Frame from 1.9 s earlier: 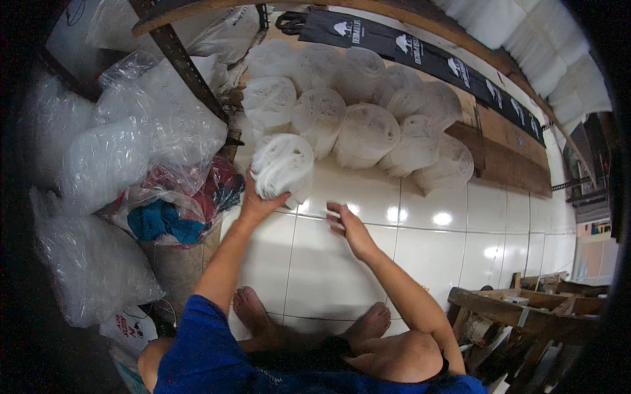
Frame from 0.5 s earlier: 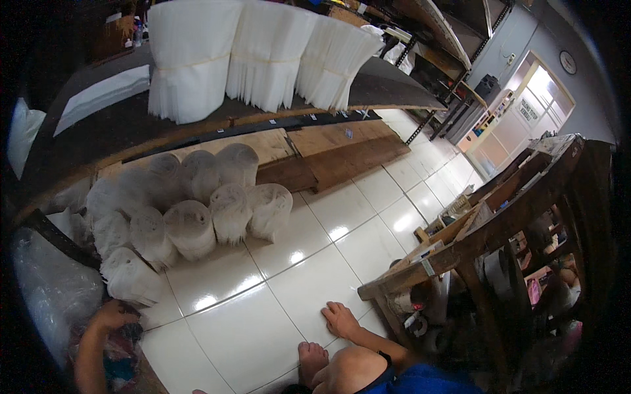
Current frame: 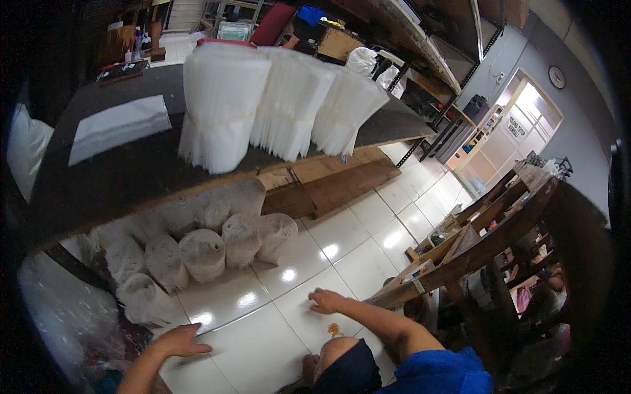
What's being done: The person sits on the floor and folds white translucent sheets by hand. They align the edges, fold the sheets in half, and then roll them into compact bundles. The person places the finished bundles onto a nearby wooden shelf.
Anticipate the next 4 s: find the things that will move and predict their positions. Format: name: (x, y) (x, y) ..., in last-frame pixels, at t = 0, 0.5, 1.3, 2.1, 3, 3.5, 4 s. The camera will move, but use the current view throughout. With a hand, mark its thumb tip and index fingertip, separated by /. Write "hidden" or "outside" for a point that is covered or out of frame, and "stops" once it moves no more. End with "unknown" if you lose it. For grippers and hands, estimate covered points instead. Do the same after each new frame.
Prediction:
left hand: (209, 351)/(195, 326) (246, 381)/(232, 371) unknown
right hand: (309, 310)/(309, 300) (232, 372)/(236, 364) (391, 95)/(370, 113) outside outside outside outside

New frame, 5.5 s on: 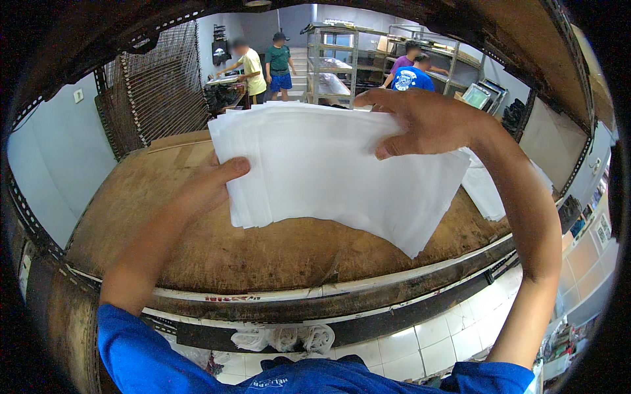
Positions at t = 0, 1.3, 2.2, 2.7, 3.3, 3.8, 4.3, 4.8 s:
stack of white translucent sheets: (337, 169) (349, 157) (369, 196) (363, 196) (371, 184) (341, 179) (326, 175) (323, 157)
left hand: (251, 160)/(250, 149) (286, 172)/(276, 164) (315, 192)/(305, 179) (252, 182)/(263, 179) (310, 174)/(290, 153) (286, 180)/(267, 164) (247, 166)/(233, 161) (248, 88)/(237, 87)
right hand: (383, 156)/(361, 107) (390, 138)/(384, 109) (406, 183)/(391, 130) (405, 195)/(390, 138) (377, 148)/(385, 113) (375, 157)/(367, 121) (394, 149)/(375, 95) (401, 78)/(349, 99)

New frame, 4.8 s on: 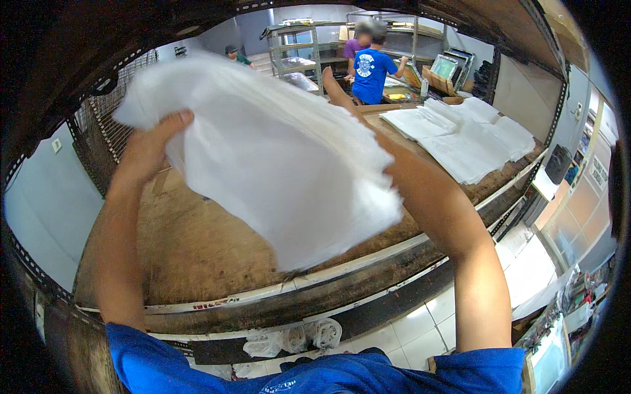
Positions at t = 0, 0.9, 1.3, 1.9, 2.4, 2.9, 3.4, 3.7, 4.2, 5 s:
stack of white translucent sheets: (271, 158) (318, 122) (266, 145) (249, 134) (285, 183) (297, 182) (290, 185) (290, 181) (290, 191) (288, 177)
left hand: (185, 113)/(181, 112) (238, 34)/(236, 51) (194, 89)/(192, 90) (181, 93)/(173, 93) (230, 196)/(235, 182) (242, 189)/(231, 171) (238, 200)/(227, 187) (230, 199)/(222, 184) (235, 203)/(220, 184) (234, 203)/(219, 184)
right hand: (329, 64)/(287, 97) (438, 200)/(387, 145) (385, 160)/(379, 122) (287, 116)/(282, 84) (319, 146)/(287, 112) (348, 137)/(318, 116) (307, 162)/(296, 102) (280, 173)/(272, 100) (206, 159)/(223, 108) (320, 149)/(295, 112)

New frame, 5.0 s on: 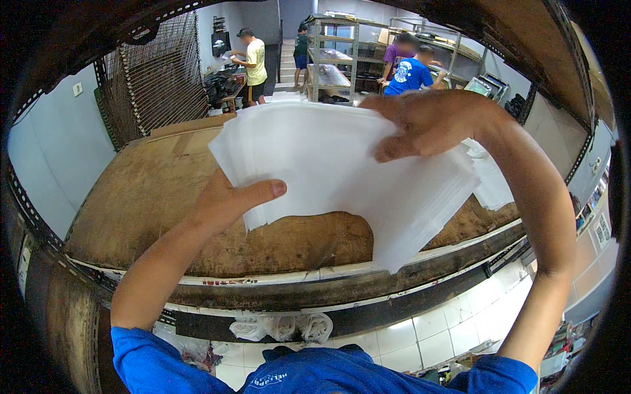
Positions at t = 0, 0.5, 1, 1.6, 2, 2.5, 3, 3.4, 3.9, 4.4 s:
stack of white translucent sheets: (340, 165) (341, 174) (356, 146) (344, 151) (351, 153) (350, 152) stops
left hand: (278, 179)/(261, 156) (288, 175)/(273, 152) (281, 166)/(270, 153) (297, 169)/(276, 148) (302, 176)/(288, 173) (304, 178)/(299, 166) (303, 172)/(299, 167) (295, 157)/(295, 170) (306, 181)/(294, 163) (291, 153)/(287, 160)
right hand: (379, 145)/(359, 103) (334, 148)/(308, 83) (393, 122)/(386, 105) (332, 87)/(340, 86) (337, 64)/(337, 69) (295, 79)/(310, 86) (268, 75)/(284, 79) (366, 132)/(360, 99) (346, 120)/(345, 92) (344, 125)/(339, 90)

